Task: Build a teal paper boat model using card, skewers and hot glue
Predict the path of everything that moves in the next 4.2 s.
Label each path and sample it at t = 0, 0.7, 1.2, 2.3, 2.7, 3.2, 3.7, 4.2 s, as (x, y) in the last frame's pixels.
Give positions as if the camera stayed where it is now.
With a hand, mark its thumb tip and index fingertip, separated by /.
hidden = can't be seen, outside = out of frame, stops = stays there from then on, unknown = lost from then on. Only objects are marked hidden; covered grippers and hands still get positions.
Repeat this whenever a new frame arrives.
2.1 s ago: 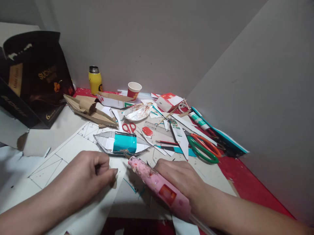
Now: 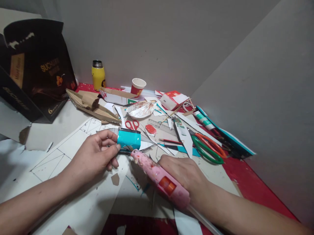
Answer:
pink hot glue gun: (159, 179) (194, 185) (195, 160) (192, 165) (192, 165) (193, 159) (192, 157) (198, 165)
left hand: (124, 144)/(121, 144) (123, 143)/(120, 137) (112, 186)/(108, 187) (116, 182)/(116, 177) (112, 181)/(110, 186) unknown
right hand: (153, 187)/(162, 183) (178, 182)/(184, 183) (196, 166)/(198, 159) (139, 183)/(136, 186) (144, 181)/(143, 186) (199, 169)/(210, 184) (196, 163)/(194, 169) (150, 130)/(152, 130)

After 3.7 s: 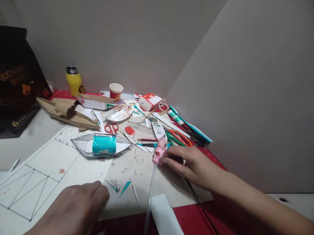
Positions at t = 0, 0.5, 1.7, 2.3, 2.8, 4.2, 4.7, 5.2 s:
pink hot glue gun: (160, 153) (165, 159) stops
small brown cardboard piece with red back: (130, 131) (128, 129) (125, 186) (124, 188) (114, 169) (123, 190) (124, 201) (122, 192)
green and orange scissors: (178, 138) (178, 138) (176, 137) (192, 139) (199, 180) (167, 203) (179, 208) (173, 203)
left hand: (107, 209)/(102, 221) (124, 205)/(118, 209) (128, 184)/(117, 184) (129, 187)/(118, 187) (114, 170)/(106, 167) (126, 193)/(114, 195) (135, 204)/(129, 192) (132, 199)/(122, 195)
right hand: (163, 158)/(163, 163) (128, 132)/(130, 133) (184, 133)/(182, 134) (193, 140)/(196, 143) (203, 204)/(186, 166) (171, 221)/(164, 208) (186, 234)/(179, 216) (183, 233)/(170, 208)

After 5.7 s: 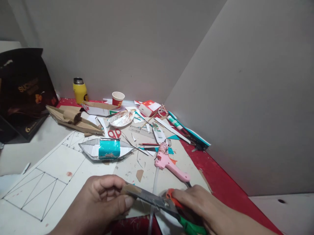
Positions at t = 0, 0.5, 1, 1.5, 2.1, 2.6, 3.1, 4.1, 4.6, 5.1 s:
small brown cardboard piece with red back: (130, 192) (129, 197) (124, 185) (104, 162) (119, 169) (117, 163) (110, 159) stops
green and orange scissors: (174, 208) (176, 210) (183, 197) (165, 139) (157, 134) stops
left hand: (138, 198)/(132, 199) (139, 204)/(132, 208) (134, 181)/(123, 186) (107, 160)/(100, 152) (126, 171)/(111, 171) (100, 150)/(92, 146) (107, 148)/(105, 148) (106, 149)/(104, 154) (107, 148)/(104, 153) (110, 152)/(104, 155)
right hand: (182, 231)/(171, 209) (181, 226)/(178, 215) (186, 217)/(178, 200) (166, 143)/(170, 136) (130, 172)/(128, 173) (120, 158)/(125, 169) (113, 157)/(115, 166) (113, 156)/(116, 164) (114, 156)/(117, 164) (113, 156)/(113, 168)

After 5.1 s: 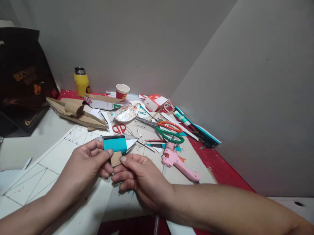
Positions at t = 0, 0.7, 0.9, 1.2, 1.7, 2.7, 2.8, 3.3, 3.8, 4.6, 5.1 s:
small brown cardboard piece with red back: (116, 159) (115, 159) (115, 159) (115, 159) (113, 161) (114, 158) (114, 158) (115, 170) (117, 161) stops
left hand: (116, 149)/(109, 152) (116, 150)/(112, 151) (115, 149)/(112, 149) (106, 141)/(100, 136) (102, 147)/(92, 155) (111, 149)/(109, 165) (111, 149)/(109, 166) (110, 147)/(108, 169) (110, 147)/(103, 171) (113, 150)/(104, 172) (113, 148)/(109, 164)
right hand: (120, 154)/(120, 166) (116, 159)/(115, 174) (117, 160)/(114, 175) (141, 154)/(138, 160) (138, 146)/(139, 150) (114, 161)/(115, 173) (114, 162)/(114, 172) (117, 174)/(114, 184) (119, 166)/(117, 175) (119, 161)/(116, 170) (117, 162)/(114, 175)

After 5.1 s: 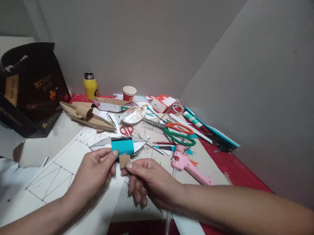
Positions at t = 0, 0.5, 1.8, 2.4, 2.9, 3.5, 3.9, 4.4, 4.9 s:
white paper boat with teal canopy: (122, 146) (122, 147) (122, 146) (122, 147) (121, 148) (121, 149) (120, 150) (121, 148) (117, 172)
small brown cardboard piece with red back: (125, 161) (124, 160) (127, 162) (126, 162) (124, 164) (123, 164) (123, 165) (122, 163) (100, 183)
left hand: (122, 149)/(118, 165) (120, 152)/(116, 151) (124, 153)/(119, 171) (124, 154)/(119, 171) (123, 153)/(120, 169) (117, 150)/(115, 154) (98, 134)/(94, 150) (105, 140)/(102, 136) (114, 142)/(114, 141)
right hand: (126, 164)/(123, 176) (140, 154)/(145, 160) (127, 162)/(132, 173) (126, 160)/(130, 172) (125, 160)/(127, 174) (134, 164)/(133, 177) (147, 135)/(145, 133) (142, 145)/(143, 149) (156, 212)/(150, 212)

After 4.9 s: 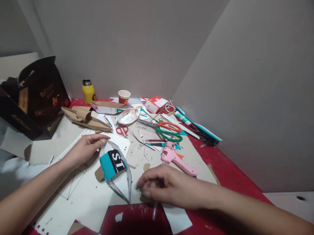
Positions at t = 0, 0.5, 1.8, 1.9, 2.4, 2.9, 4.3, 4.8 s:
white paper boat with teal canopy: (114, 166) (114, 172) (111, 177) (111, 177) (112, 174) (108, 160) (103, 160) (103, 160)
small brown cardboard piece with red back: (100, 174) (99, 169) (93, 181) (93, 181) (99, 167) (101, 147) (98, 146) (98, 146)
green and orange scissors: (164, 129) (164, 129) (164, 129) (164, 129) (164, 129) (164, 129) (190, 128) (206, 114)
teal card with white back: (178, 219) (178, 219) (178, 186) (173, 185) (169, 185) (167, 173) hidden hidden
left hand: (110, 140)/(111, 140) (128, 142)/(129, 139) (98, 199)/(85, 164) (101, 205)/(88, 165) (95, 194)/(93, 160) (86, 166)/(84, 138) unknown
right hand: (142, 191)/(139, 193) (192, 200)/(183, 190) (184, 183)/(174, 176) (180, 182)/(173, 176) (176, 187)/(173, 183) (174, 177)/(171, 174) (193, 131)/(184, 123) (201, 116)/(205, 114)

